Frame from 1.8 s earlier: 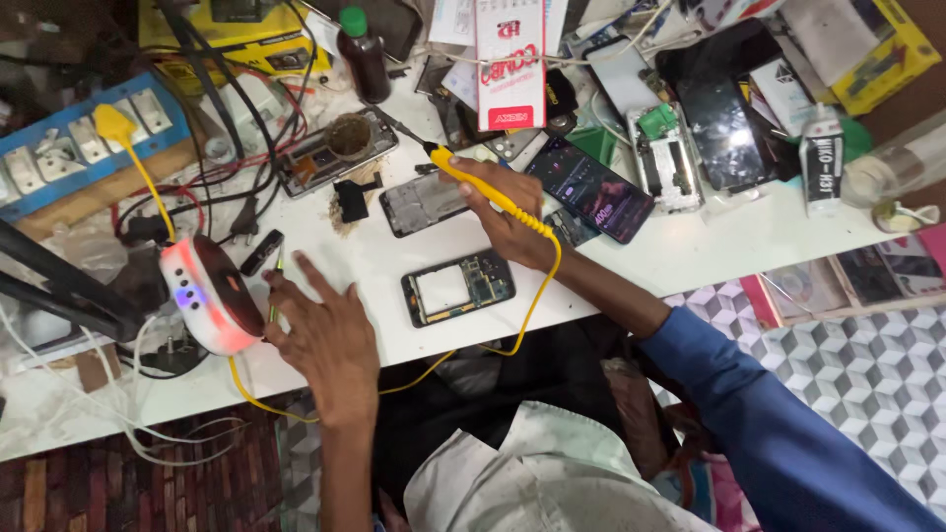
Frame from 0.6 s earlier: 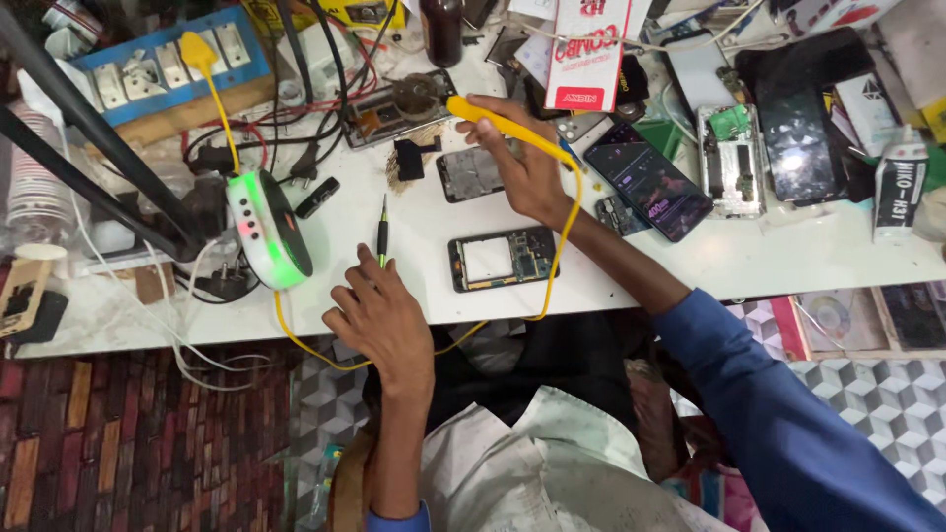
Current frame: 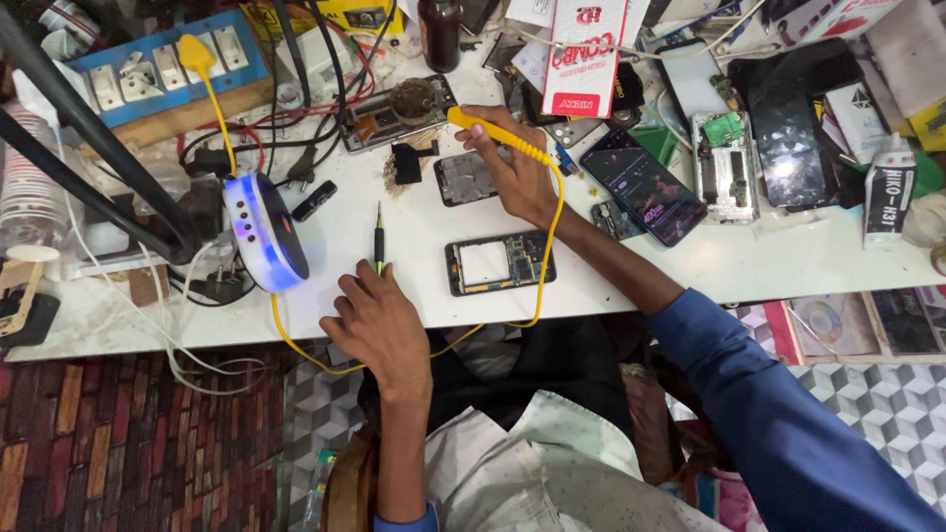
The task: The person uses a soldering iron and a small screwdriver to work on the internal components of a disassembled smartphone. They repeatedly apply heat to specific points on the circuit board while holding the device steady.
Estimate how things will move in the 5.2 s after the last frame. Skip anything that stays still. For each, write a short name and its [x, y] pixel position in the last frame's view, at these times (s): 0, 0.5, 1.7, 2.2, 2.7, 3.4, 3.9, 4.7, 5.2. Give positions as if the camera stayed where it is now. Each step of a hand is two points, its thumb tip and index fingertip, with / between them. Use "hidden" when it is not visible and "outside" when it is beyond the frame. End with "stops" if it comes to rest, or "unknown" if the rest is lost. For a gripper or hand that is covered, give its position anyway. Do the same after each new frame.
yellow soldering iron: [485, 129] [490, 131] [675, 269] [680, 278] [699, 289] [703, 307] [682, 305] [650, 248] [654, 273]
small green and black screwdriver: [378, 241] [378, 241] [416, 294] [442, 288] [455, 276] [456, 281] [449, 293] [441, 295] [441, 303]
left hand: [387, 267]/[369, 275] [394, 270]/[371, 277] [397, 310]/[398, 290] [438, 293]/[443, 272] [457, 276]/[465, 258] [459, 286]/[469, 264] [452, 295]/[455, 273] [442, 293]/[444, 278] [436, 302]/[444, 286]
right hand: [477, 126]/[467, 110] [484, 136]/[472, 117] [714, 281]/[676, 241] [696, 290]/[685, 265] [717, 309]/[700, 276] [721, 320]/[698, 292] [702, 316]/[680, 294] [659, 248]/[640, 234] [664, 268]/[653, 263]

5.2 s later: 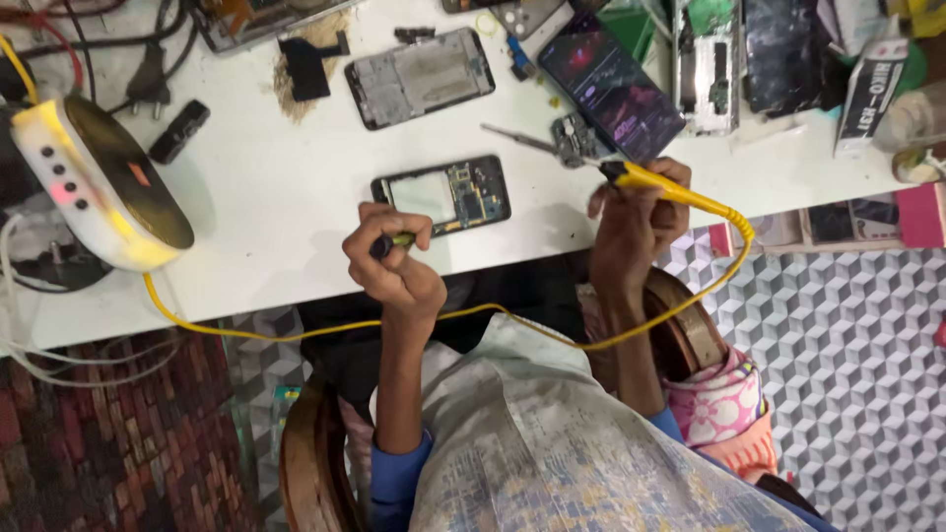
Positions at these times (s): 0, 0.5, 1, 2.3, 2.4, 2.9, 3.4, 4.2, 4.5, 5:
yellow soldering iron: [650, 182] [664, 209] [632, 223] [617, 205] [614, 208] [634, 192] [629, 189] [640, 188] [626, 194] [607, 194]
small green and black screwdriver: [395, 242] [395, 254] [396, 256] [397, 256] [395, 252] [392, 249] [394, 249] [410, 252] [410, 261] [409, 252]
left hand: [388, 245]/[396, 220] [382, 251]/[394, 238] [386, 256]/[395, 237] [397, 269]/[396, 231] [393, 261]/[395, 228] [387, 257]/[390, 229] [390, 260]/[395, 230] [411, 268]/[411, 229] stops
right hand: [665, 175]/[648, 168] [664, 205]/[645, 182] [630, 201]/[624, 192] [601, 201]/[607, 178] [600, 216]/[611, 184] [641, 204]/[632, 164] [639, 200]/[624, 165] [662, 176]/[639, 174] [646, 174]/[622, 173] [614, 179]/[596, 178]

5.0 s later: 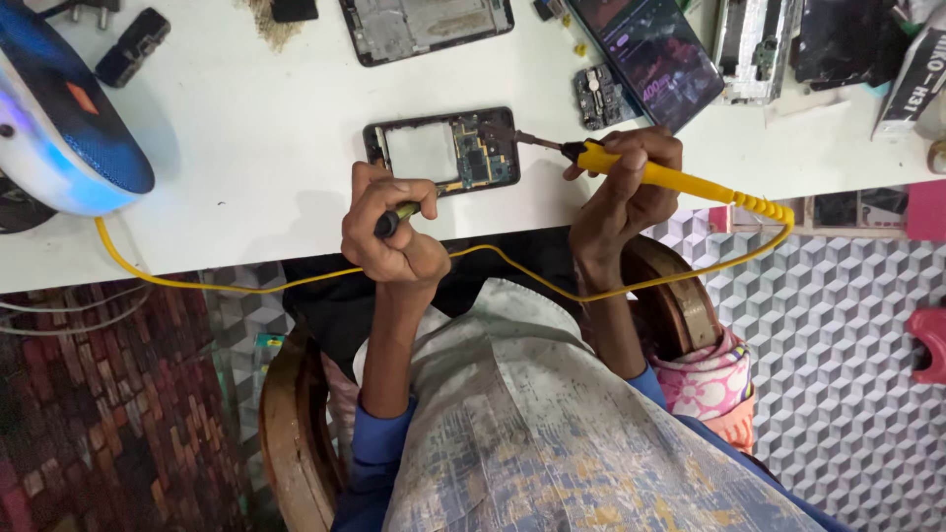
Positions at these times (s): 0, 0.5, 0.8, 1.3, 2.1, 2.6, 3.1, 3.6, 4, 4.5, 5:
yellow soldering iron: [628, 168] [624, 175] [610, 158] [609, 159] [693, 163] [680, 188] [691, 190] [684, 197] [676, 186] [649, 180] [651, 185]
small green and black screwdriver: [401, 214] [397, 216] [396, 211] [400, 211] [391, 210] [397, 240] [410, 230] [401, 225] [370, 225] [370, 209] [364, 204]
left hand: [401, 230]/[398, 184] [396, 227]/[400, 181] [394, 219]/[398, 177] [389, 208]/[403, 178] [377, 199]/[392, 177] [386, 239]/[390, 200] [406, 229]/[410, 196] [387, 234]/[397, 196] [370, 238]/[366, 194] [361, 217]/[361, 166] [357, 216]/[357, 171]
right hand: [640, 153]/[617, 149] [635, 152]/[619, 152] [580, 113]/[582, 137] [560, 116]/[568, 146] [727, 135]/[688, 151] [702, 169]/[677, 175] [708, 175]/[681, 180] [698, 181]/[677, 185] [701, 167]/[680, 172] [677, 153]/[660, 155] [673, 165]/[653, 172]

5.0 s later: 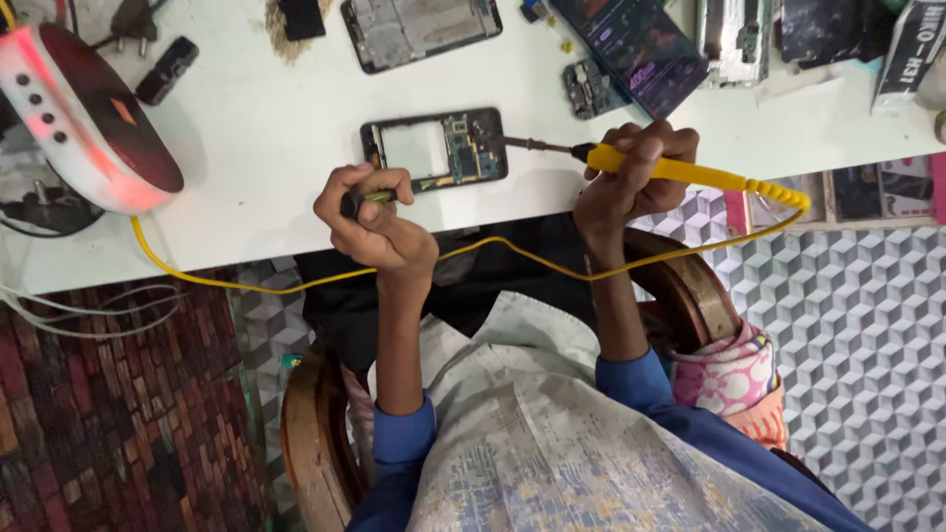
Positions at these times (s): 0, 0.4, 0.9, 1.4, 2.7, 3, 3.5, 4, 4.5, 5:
yellow soldering iron: [639, 164] [636, 169] [629, 162] [623, 162] [617, 163] [622, 166] [606, 180] [612, 174] [620, 184] [619, 175]
small green and black screwdriver: [371, 198] [376, 203] [368, 204] [370, 209] [371, 209] [374, 205] [378, 210] [398, 211] [382, 208] [380, 209]
left hand: [364, 207]/[364, 169] [365, 213]/[363, 176] [360, 218]/[359, 180] [361, 220]/[360, 184] [360, 218]/[359, 182] [365, 225]/[363, 185] [370, 217]/[361, 184] [414, 205]/[380, 162] [393, 203]/[368, 165] [384, 207]/[367, 175]
right hand: [656, 142]/[641, 153] [645, 154]/[637, 156] [644, 146]/[631, 151] [637, 146]/[623, 145] [625, 147]/[618, 151] [623, 153]/[621, 155] [603, 153]/[601, 162] [611, 147]/[605, 160] [615, 167]/[618, 167] [626, 169]/[630, 168]

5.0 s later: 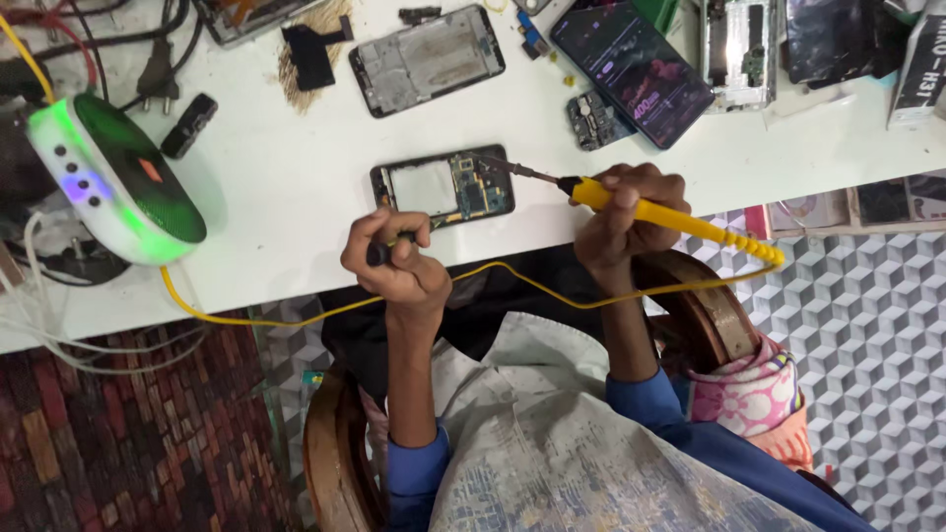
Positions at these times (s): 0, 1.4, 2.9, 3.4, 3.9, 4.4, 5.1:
yellow soldering iron: [621, 202] [597, 206] [650, 199] [595, 190] [607, 219] [616, 255] [654, 269]
small green and black screwdriver: [392, 245] [390, 244] [395, 248] [399, 248] [405, 231] [408, 242] [399, 256]
opened black phone with exposed circuit board: [443, 188] [443, 188] [437, 200] [436, 195] [453, 189] [469, 189] [453, 188]
left hand: [396, 243]/[380, 213] [398, 242]/[379, 212] [412, 236]/[383, 202] [420, 239]/[390, 201] [423, 221]/[395, 182] [429, 238]/[398, 199] [413, 239]/[388, 214]
right hand: [627, 197]/[632, 195] [592, 185]/[599, 191] [671, 177]/[650, 187] [551, 177]/[565, 187] [555, 217]/[522, 210] [559, 237]/[555, 228] [611, 218]/[615, 227]

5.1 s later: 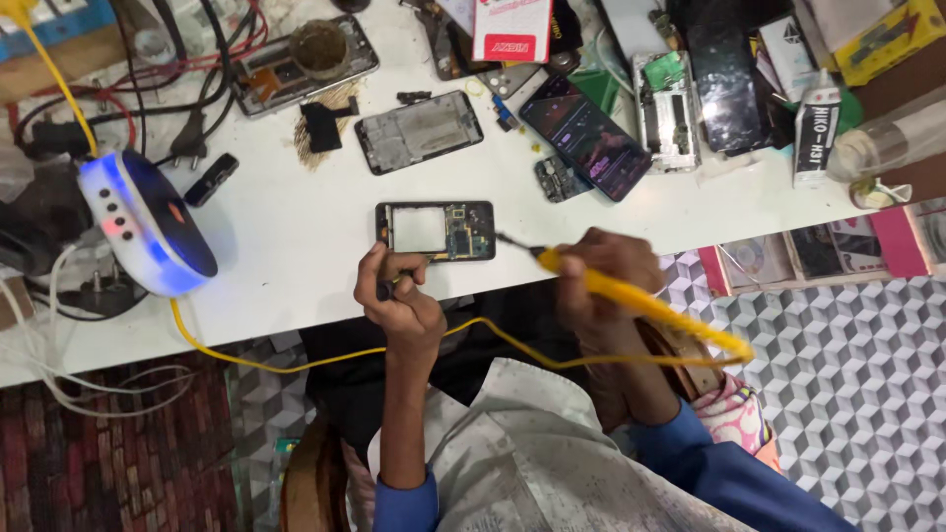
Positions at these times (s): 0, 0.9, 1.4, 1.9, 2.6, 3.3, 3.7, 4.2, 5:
yellow soldering iron: [603, 284] [452, 72] [425, 70] [418, 81] [624, 176] [617, 177] [604, 182] [602, 174] [598, 186]
small green and black screwdriver: [389, 287] [445, 292] [452, 277] [401, 297] [432, 275] [412, 217] [288, 253] [352, 255] [421, 269]
opened black phone with exposed circuit board: [435, 231] [419, 226] [417, 223] [427, 228] stops
left hand: [401, 272]/[379, 250] [471, 280]/[450, 269] [485, 283]/[473, 272] [404, 302]/[376, 302] [448, 265]/[433, 252] [416, 215]/[428, 172] [305, 242]/[288, 211] [360, 244]/[353, 215] [440, 261]/[427, 237]
right hand: [565, 244]/[570, 252] [440, 84]/[447, 58] [405, 77]/[409, 55] [399, 86]/[400, 65] [641, 180]/[628, 154] [635, 181]/[624, 162] [620, 190]/[607, 172] [619, 181]/[604, 159] [623, 196]/[605, 172]

